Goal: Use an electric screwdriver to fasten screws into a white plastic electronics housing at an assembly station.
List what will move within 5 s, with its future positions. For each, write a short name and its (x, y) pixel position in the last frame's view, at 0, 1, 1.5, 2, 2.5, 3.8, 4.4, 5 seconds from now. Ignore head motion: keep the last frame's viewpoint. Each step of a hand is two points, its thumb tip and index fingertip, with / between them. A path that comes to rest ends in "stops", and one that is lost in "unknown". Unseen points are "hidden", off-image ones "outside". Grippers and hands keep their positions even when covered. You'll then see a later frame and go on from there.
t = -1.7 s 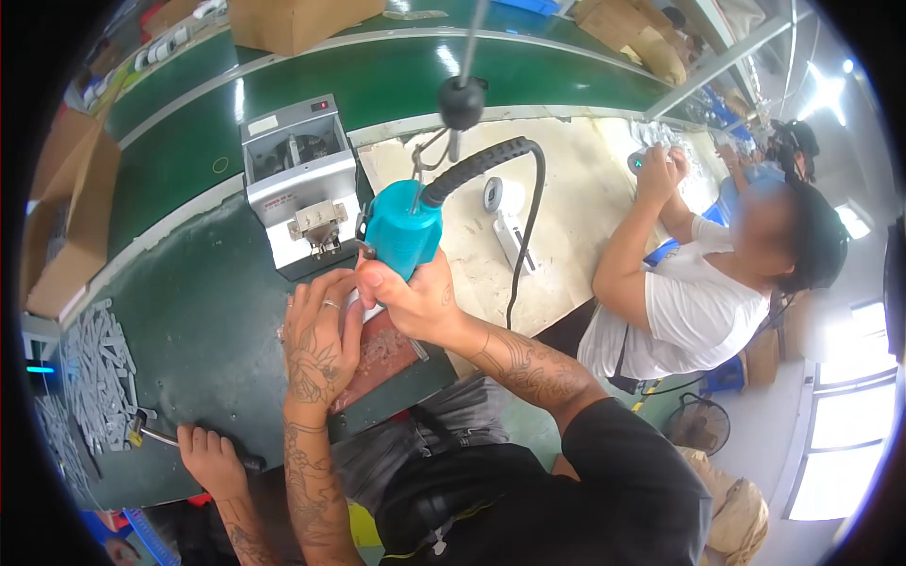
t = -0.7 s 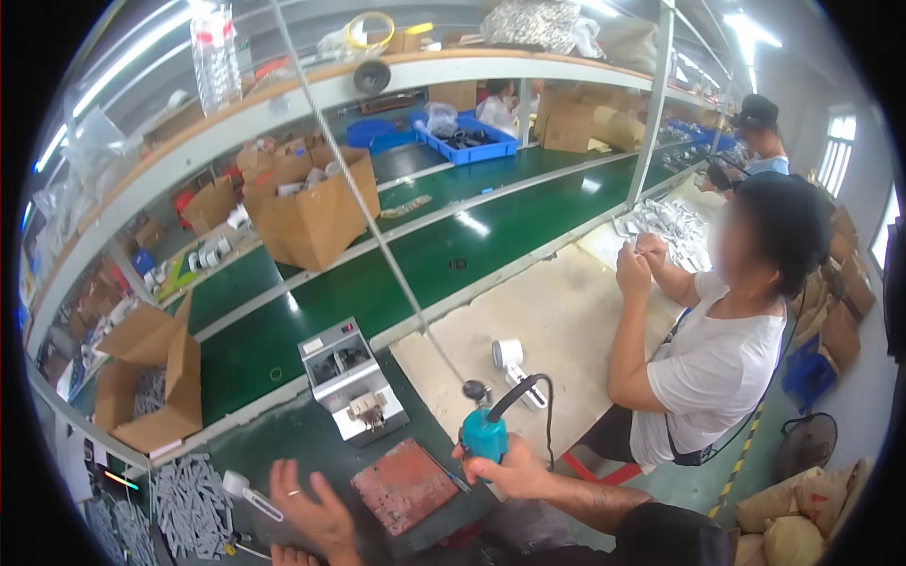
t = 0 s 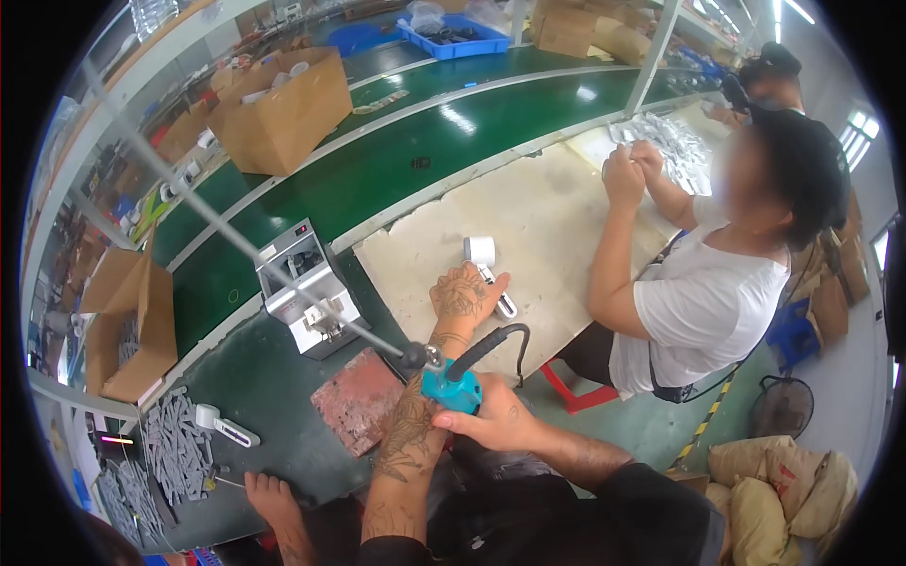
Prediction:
teal electric screwdriver: (450, 388) (313, 271) (318, 279) (352, 287) (362, 296) (315, 280) (362, 294) (373, 305)
white plastic housing with handle: (487, 275) (374, 373) stops
left hand: (499, 276)/(466, 275) (389, 377)/(372, 355) (387, 376)/(369, 353) (387, 375)/(369, 353) (385, 377)/(367, 357) stops
right hand: (434, 419)/(430, 381) (289, 292)/(296, 282) (295, 303)/(307, 295) (325, 313)/(336, 304) (334, 322)/(347, 334) (289, 300)/(298, 292) (331, 323)/(341, 310) (348, 336)/(358, 329)

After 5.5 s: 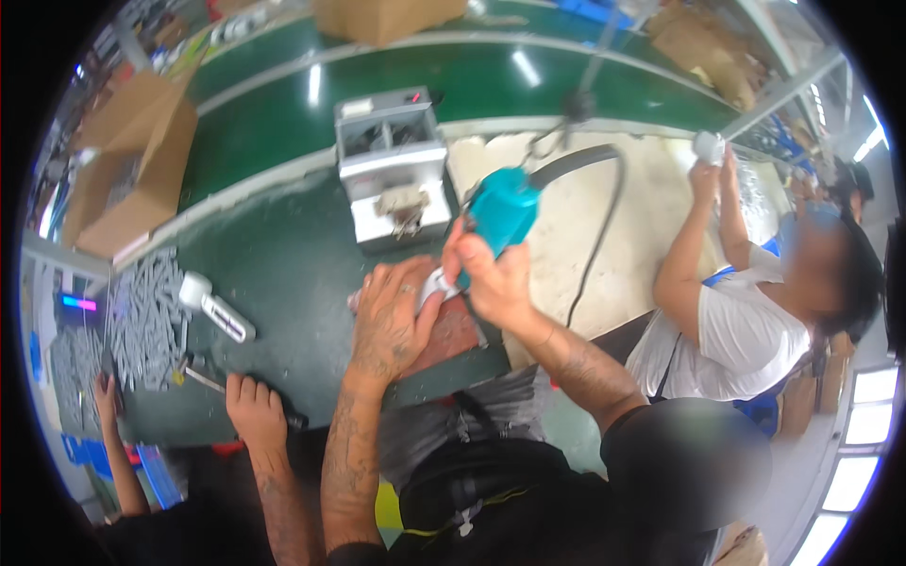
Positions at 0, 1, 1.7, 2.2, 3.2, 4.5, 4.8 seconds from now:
teal electric screwdriver: (497, 216) (474, 172) (473, 194) (487, 204) (491, 193) (456, 215) (452, 215)
white plastic housing with handle: (435, 287) (239, 294) stops
left hand: (442, 297)/(439, 267) (301, 246)/(289, 233) (325, 205)/(320, 200) (343, 212)/(335, 204) (352, 209)/(348, 209) (345, 219)/(341, 218) unknown
right hand: (462, 239)/(452, 240) (448, 189)/(462, 168) (445, 211)/(460, 169) (447, 224)/(460, 180) (446, 218)/(455, 180) (419, 236)/(426, 197) (415, 240)/(417, 212)

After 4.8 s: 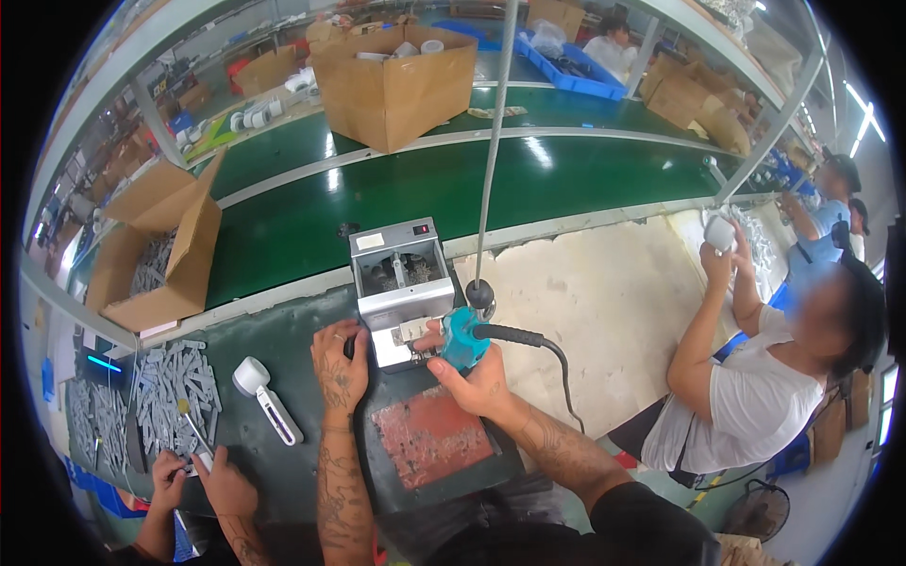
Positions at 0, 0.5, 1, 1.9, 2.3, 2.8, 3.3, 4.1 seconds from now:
teal electric screwdriver: (462, 340) (457, 341) (463, 339) (490, 320) stops
right hand: (428, 365)/(429, 338) (427, 363)/(428, 339) (431, 362)/(432, 340) (453, 344)/(447, 321) (452, 342)/(455, 304) (450, 342)/(453, 303) (450, 342)/(452, 303) (450, 342)/(451, 311)

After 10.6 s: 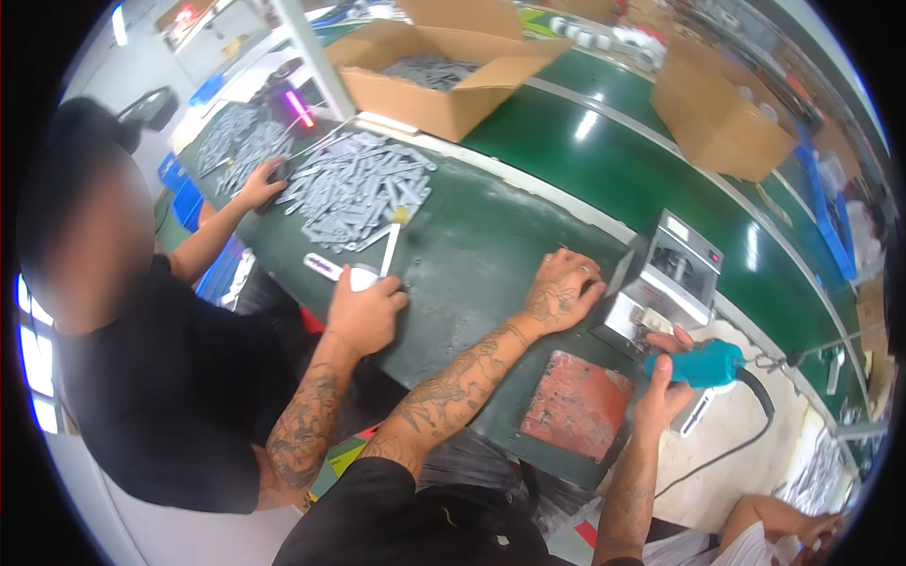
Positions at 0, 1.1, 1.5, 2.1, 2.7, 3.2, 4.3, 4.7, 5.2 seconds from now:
teal electric screwdriver: (699, 365) (699, 450) (705, 486) (751, 414) (705, 319) (713, 377) (711, 332) (719, 367) (703, 403)
white plastic housing with handle: (704, 405) (704, 405) (705, 379) (616, 399) stops
left hand: (599, 288)/(594, 284) (712, 379)/(715, 360) (699, 397)/(692, 369) (605, 404)/(610, 380) (610, 412)/(618, 380) (610, 410)/(620, 380) (607, 398)/(619, 378) stops
right hand: (664, 356)/(676, 329) (668, 441)/(693, 417) (679, 475)/(705, 454) (745, 430)/(713, 378) (683, 316)/(668, 302) (692, 373)/(676, 346) (690, 330)/(679, 302) (702, 366)/(677, 336) (684, 408)/(665, 374)

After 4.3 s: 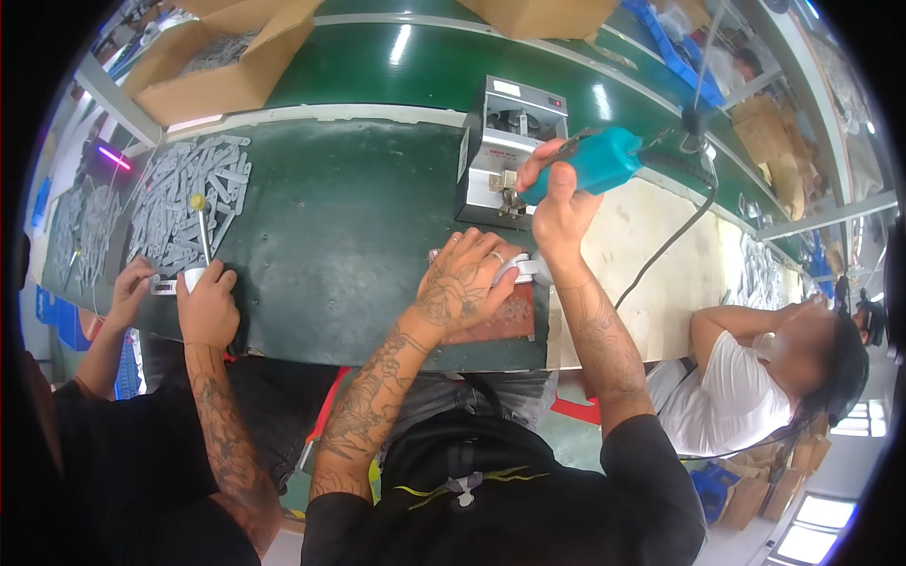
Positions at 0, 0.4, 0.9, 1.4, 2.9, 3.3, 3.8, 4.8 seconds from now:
teal electric screwdriver: (587, 164) (611, 194) (611, 235) (601, 233) (558, 222) (551, 216) stops
white plastic housing with handle: (517, 269) (518, 274) (514, 269) (507, 266) (249, 203) stops
left hand: (512, 275)/(514, 252) (510, 280)/(512, 257) (512, 279)/(513, 253) (505, 279)/(505, 249) (403, 167)/(400, 161) (409, 171)/(406, 167) (414, 174)/(412, 170) (419, 177)/(416, 177)
right hand: (562, 167)/(540, 151) (592, 196)/(553, 183) (594, 245)/(557, 225) (578, 246)/(551, 231) (521, 229)/(532, 197) (515, 227)/(524, 198) (513, 224)/(522, 195) (516, 222)/(515, 202)

